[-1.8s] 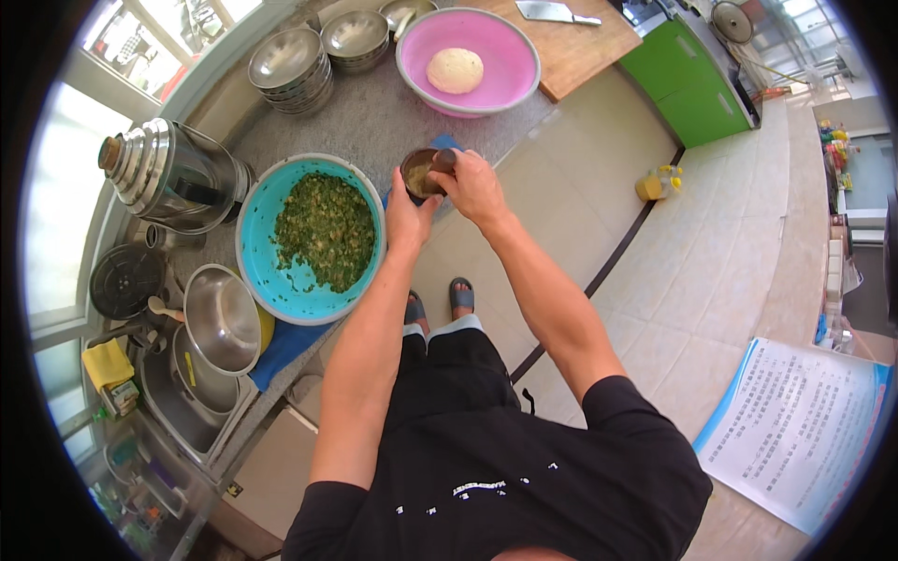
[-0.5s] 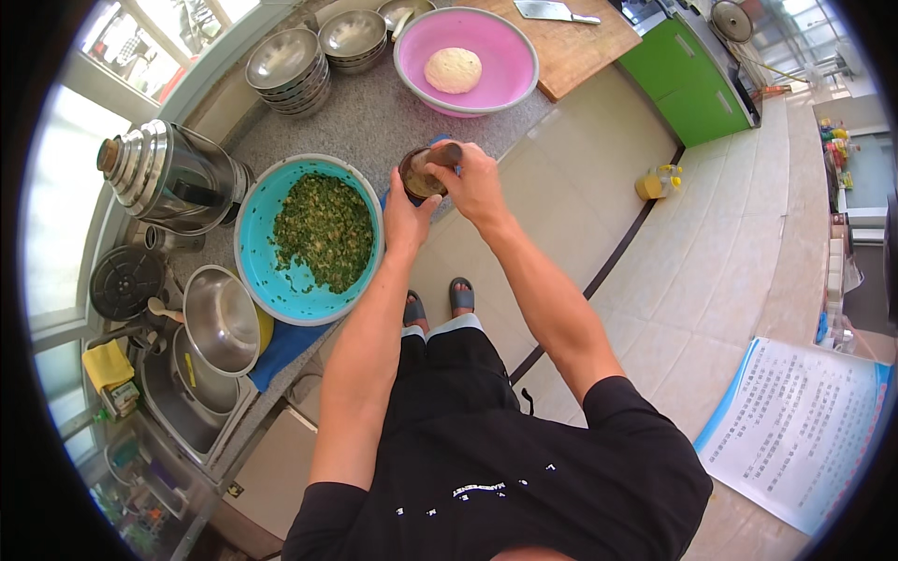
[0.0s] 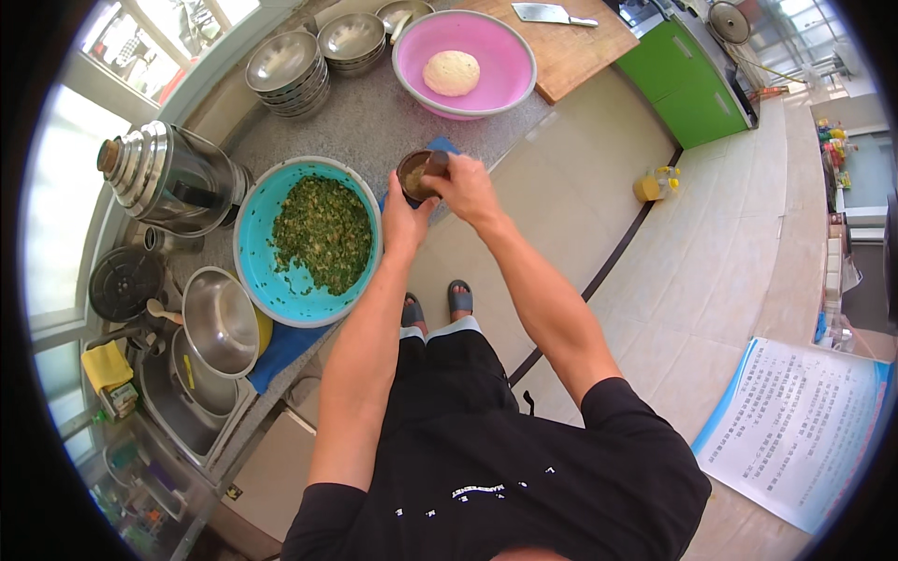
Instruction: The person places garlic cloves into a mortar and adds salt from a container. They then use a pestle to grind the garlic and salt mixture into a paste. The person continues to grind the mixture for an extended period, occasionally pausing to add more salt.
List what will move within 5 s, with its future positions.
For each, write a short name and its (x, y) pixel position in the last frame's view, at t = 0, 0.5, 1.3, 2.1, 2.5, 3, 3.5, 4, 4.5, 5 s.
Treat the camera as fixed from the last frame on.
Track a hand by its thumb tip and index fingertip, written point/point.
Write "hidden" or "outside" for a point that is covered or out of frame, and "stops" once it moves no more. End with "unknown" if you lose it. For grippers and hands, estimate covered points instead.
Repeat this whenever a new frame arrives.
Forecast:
right hand: (427, 175)/(435, 163) (431, 179)/(446, 168) (428, 167)/(437, 154) (437, 158)/(448, 144) (435, 160)/(447, 147) (435, 159)/(447, 145) (434, 159)/(447, 145) (427, 168)/(436, 152) (433, 161)/(444, 144) (424, 168)/(434, 151)

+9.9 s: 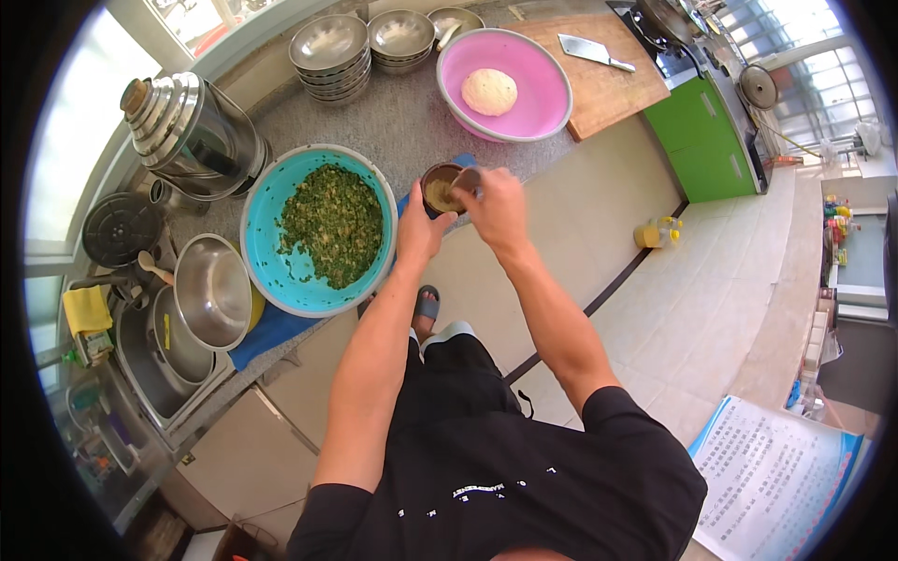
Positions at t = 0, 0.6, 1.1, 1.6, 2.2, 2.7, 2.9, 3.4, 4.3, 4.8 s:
small stainless steel bottle: (178, 199) (178, 199) (178, 199) (178, 199) (178, 199) (178, 199) (178, 199) (178, 199) (185, 192) (158, 228)
left hand: (455, 216)/(425, 176) (454, 217)/(425, 178) (451, 214)/(415, 177) (452, 219)/(419, 181) (451, 216)/(416, 179) (454, 226)/(410, 193) (408, 245)/(380, 206) (241, 247)/(227, 224) (191, 253)/(165, 243) (190, 244)/(139, 231)
right hand: (457, 192)/(465, 181) (442, 193)/(448, 181) (450, 189)/(460, 179) (452, 195)/(460, 181) (448, 189)/(463, 183) (451, 188)/(463, 175) (454, 188)/(467, 176) (327, 195)/(338, 172) (185, 211)/(187, 168) (166, 244)/(156, 201)

